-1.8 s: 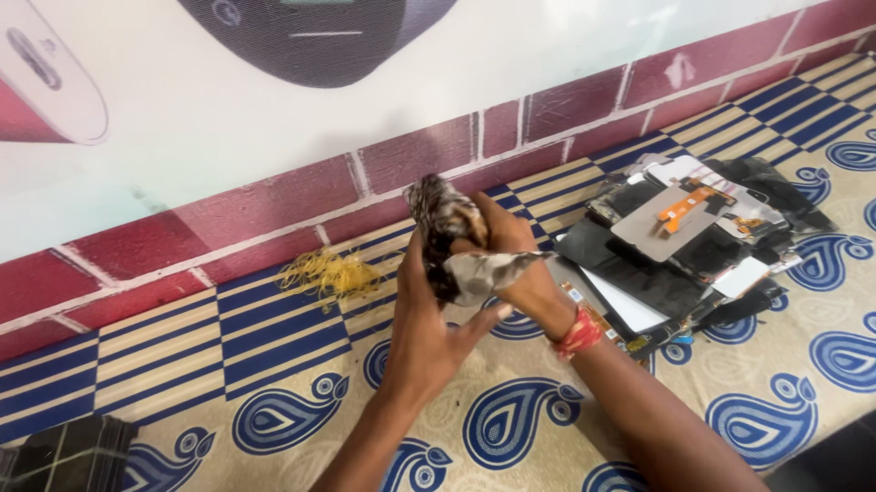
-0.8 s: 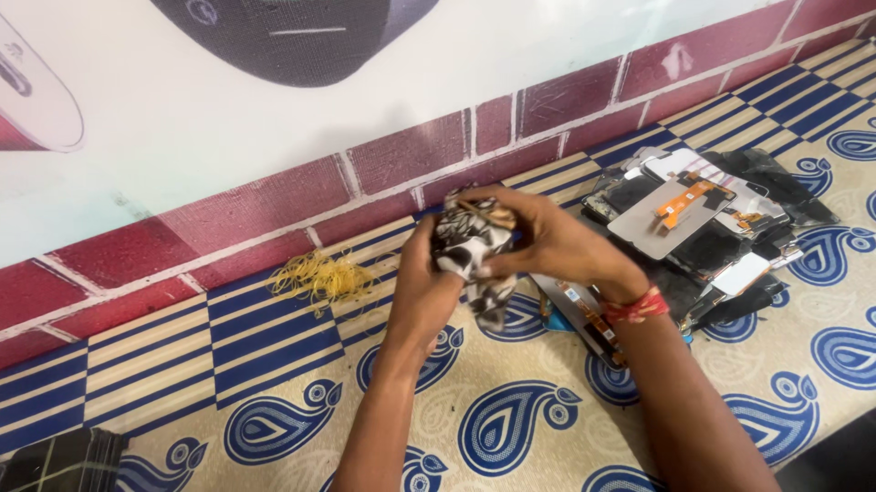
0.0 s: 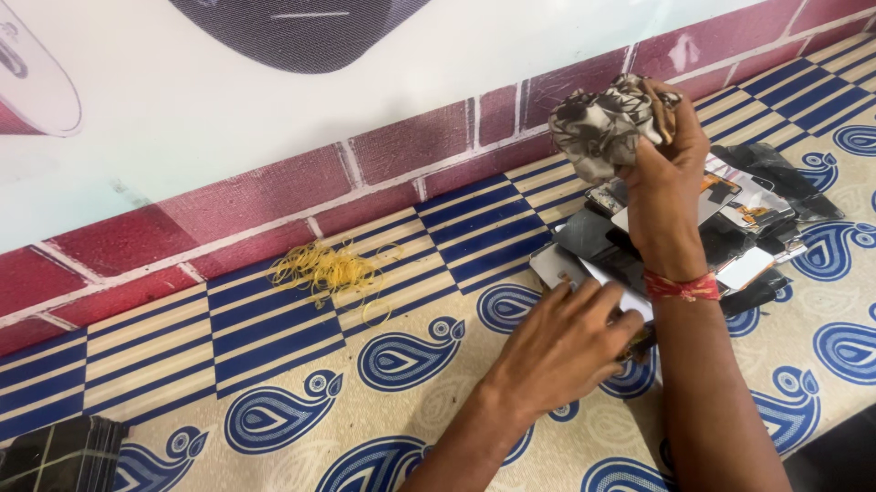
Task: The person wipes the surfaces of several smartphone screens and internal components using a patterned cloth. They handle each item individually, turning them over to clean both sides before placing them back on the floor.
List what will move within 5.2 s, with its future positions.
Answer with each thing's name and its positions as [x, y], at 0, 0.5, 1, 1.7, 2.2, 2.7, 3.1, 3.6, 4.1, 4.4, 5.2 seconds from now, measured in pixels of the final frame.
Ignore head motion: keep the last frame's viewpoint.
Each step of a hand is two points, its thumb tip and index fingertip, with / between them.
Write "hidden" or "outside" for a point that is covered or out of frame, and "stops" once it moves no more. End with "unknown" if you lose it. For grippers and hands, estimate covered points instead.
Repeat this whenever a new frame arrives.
brown and white patterned cloth: [606, 126] [581, 137] [513, 185] [499, 195] [505, 187] [441, 237] [462, 226] [418, 249] [494, 203] [469, 197] [486, 208]
black phone screen with flex cable: [564, 277] [545, 258] [490, 265] [492, 268] [487, 266] [427, 282] [436, 271] [438, 276] [439, 257] [434, 261] [431, 258]
left hand: [613, 360]/[631, 315] [524, 281]/[536, 285] [432, 264]/[428, 256] [502, 308]/[438, 265] [483, 297]/[444, 261] [416, 255]/[429, 249] [405, 244]/[415, 241] [393, 261]/[411, 247] [392, 247]/[398, 243] [390, 245]/[399, 249] [397, 238]/[399, 232]
right hand: [629, 136]/[632, 92] [602, 154]/[601, 98] [521, 199]/[515, 159] [512, 206]/[519, 175] [518, 196]/[526, 171] [445, 256]/[455, 201] [480, 252]/[481, 204] [438, 280]/[435, 220] [514, 229]/[523, 169] [487, 223]/[486, 173] [511, 232]/[511, 181]

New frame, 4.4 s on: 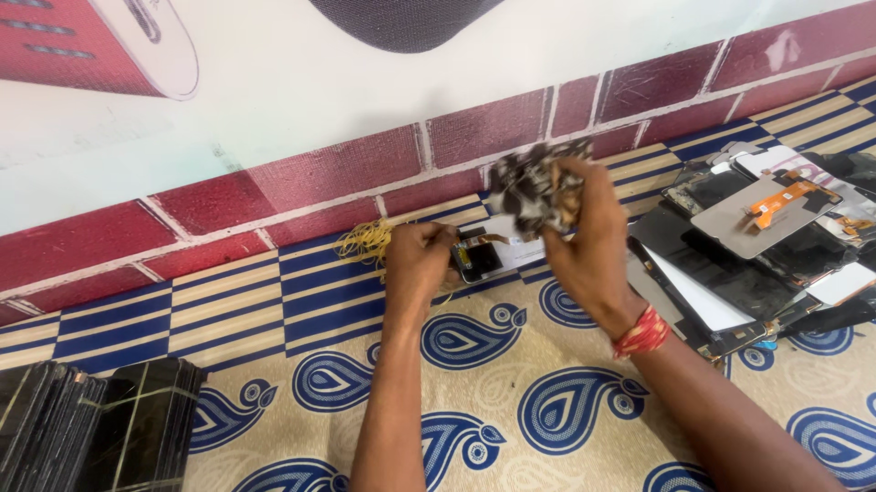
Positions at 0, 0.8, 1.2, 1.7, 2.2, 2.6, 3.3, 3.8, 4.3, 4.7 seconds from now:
brown and white patterned cloth: [538, 187] [550, 201] [607, 165] [578, 177] [541, 186] [508, 207] [499, 249] [507, 216] [487, 276] [508, 250]
black phone screen with flex cable: [498, 247] [497, 243] [507, 234] [506, 240] [523, 241] [523, 274] [470, 214] [491, 260] [453, 228] [436, 234]
left hand: [451, 231]/[458, 235] [459, 224]/[461, 219] [463, 228]/[466, 227] [455, 223]/[465, 211] [479, 197]/[504, 187] [481, 208]/[499, 180] [415, 195]/[492, 180] [449, 193]/[523, 206] [386, 198]/[458, 178] [353, 201]/[424, 174]
right hand: [553, 215]/[559, 165] [573, 228]/[579, 175] [610, 199]/[633, 146] [577, 206]/[596, 158] [555, 221]/[560, 158] [508, 243]/[517, 192] [499, 278]/[497, 236] [519, 246]/[514, 205] [503, 293]/[482, 267] [525, 265]/[511, 231]

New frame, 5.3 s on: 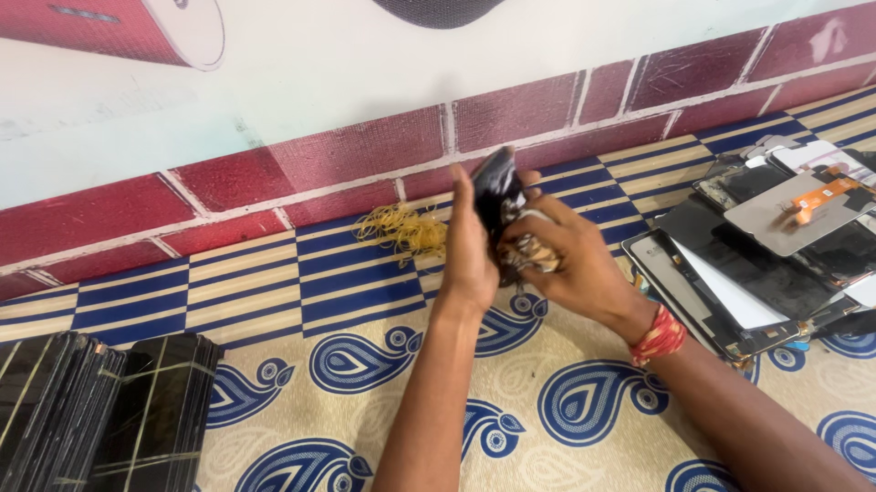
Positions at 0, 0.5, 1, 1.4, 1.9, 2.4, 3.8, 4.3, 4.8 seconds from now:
brown and white patterned cloth: [526, 241] [612, 173] [533, 211] [545, 230] [574, 189] [544, 211] [547, 241] stops
black phone screen with flex cable: [498, 202] [556, 226] [518, 189] [512, 213] [540, 235] [535, 207] [480, 301] [444, 290] [372, 308]
left hand: [452, 174]/[510, 156] [546, 191]/[585, 173] [483, 178]/[523, 142] [457, 172]/[508, 142] [516, 178]/[563, 149] [506, 179]/[544, 143] [464, 278]/[444, 288] [426, 276]/[418, 274] [365, 294]/[348, 300]
right hand: [519, 263]/[507, 240] [605, 189]/[614, 158] [512, 245]/[523, 205] [546, 257]/[537, 221] [566, 205]/[579, 170] [535, 238]/[541, 197] [556, 263]/[547, 224] [549, 258]/[545, 225] [547, 258]/[540, 223]

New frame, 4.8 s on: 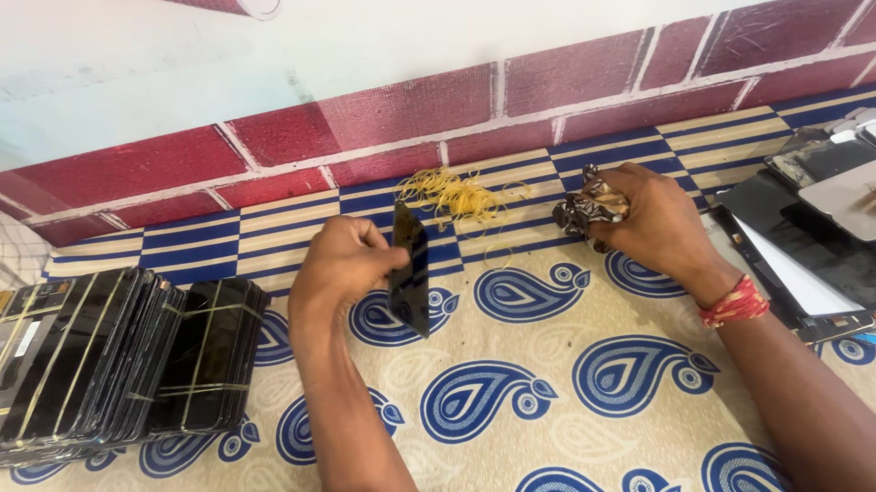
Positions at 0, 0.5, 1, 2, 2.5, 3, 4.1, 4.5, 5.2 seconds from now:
brown and white patterned cloth: [590, 208] [521, 269] [461, 359] [462, 354] [509, 281] [625, 202] [739, 207] [743, 195] [784, 148]
black phone screen with flex cable: [409, 269] [407, 291] [417, 295] [398, 323] [379, 323] stops
gray-backed phone screen with label: [739, 267] [739, 267] [739, 267] [739, 267] [739, 267] [739, 267] [739, 267] [739, 267] [774, 262]
left hand: [402, 257]/[386, 262] [413, 283]/[374, 226] [439, 278]/[401, 232] [403, 273]/[371, 245] [506, 218]/[496, 229] [594, 199]/[622, 205] [742, 247]/[723, 259] [735, 238]/[751, 253] [766, 251]/[753, 249]
right hand: [593, 231]/[588, 192] [525, 296]/[503, 264] [492, 377]/[444, 346] [487, 376]/[446, 334] [509, 315]/[501, 266] [637, 203]/[631, 188] [750, 186]/[746, 180] [757, 171]/[751, 165] [811, 133]/[785, 140]

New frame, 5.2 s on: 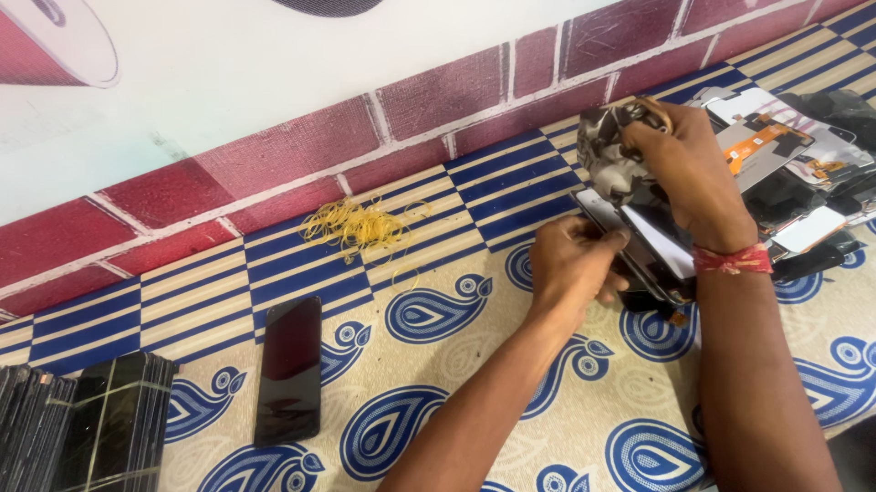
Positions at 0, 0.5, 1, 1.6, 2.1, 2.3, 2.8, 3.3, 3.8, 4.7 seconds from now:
brown and white patterned cloth: [616, 146] [593, 161] [579, 170] [565, 173] [540, 189] [528, 186] [516, 182] [503, 176] [442, 156] [380, 217]
cracked phone screen with silver back: [612, 254] [551, 239] [518, 233] [508, 228] [503, 227] [491, 224] [474, 220] [465, 223] [449, 226] [395, 196]
gray-backed phone screen with label: [627, 249] [588, 242] [554, 236] [542, 248] stops
left hand: [621, 239]/[614, 239] [561, 227]/[551, 223] [528, 222]/[514, 217] [493, 220]/[487, 214] [487, 218]/[488, 220] [468, 208]/[474, 220] [423, 204]/[470, 194] [431, 200]/[479, 210] [415, 199]/[464, 201] [375, 223]/[416, 200]
right hand: [631, 131]/[616, 139] [604, 154]/[590, 147] [582, 167]/[577, 154] [573, 175]/[566, 161] [545, 193]/[541, 180] [528, 196]/[525, 176] [517, 184]/[507, 156] [500, 187]/[502, 161] [447, 177]/[456, 131] [397, 248]/[382, 203]

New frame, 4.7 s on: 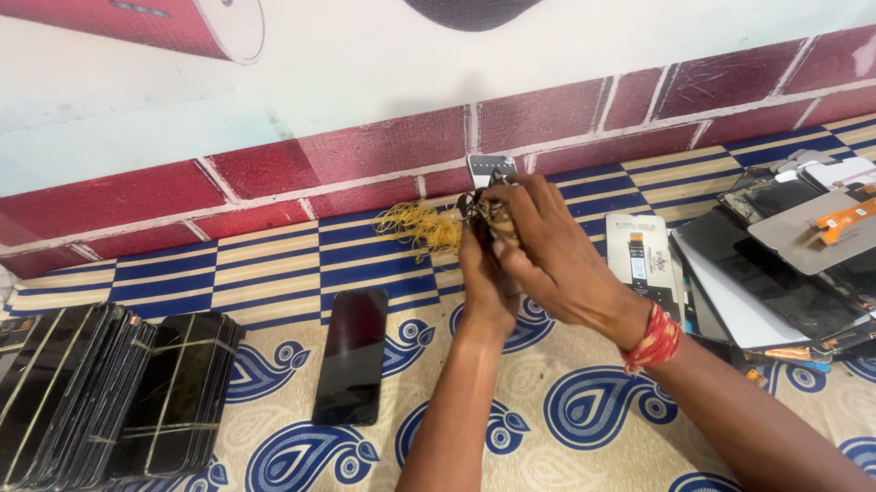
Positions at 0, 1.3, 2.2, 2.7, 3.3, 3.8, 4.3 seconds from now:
brown and white patterned cloth: [490, 216] [556, 177] [530, 204] [531, 199] [527, 222] [557, 201] [550, 182]
cracked phone screen with silver back: [494, 198] [531, 246] [518, 237] [517, 229] [481, 199] [497, 217] [523, 231]
left hand: [469, 221]/[513, 206] [509, 211]/[552, 224] [495, 205]/[536, 207] [492, 199]/[529, 210] [478, 191]/[490, 211] [472, 211]/[469, 201] [506, 219]/[505, 189]
right hand: [503, 248]/[494, 202] [557, 201]/[551, 162] [542, 227]/[535, 179] [546, 223]/[541, 173] [532, 215]/[522, 202] [561, 194]/[558, 183] [560, 195]/[560, 149]

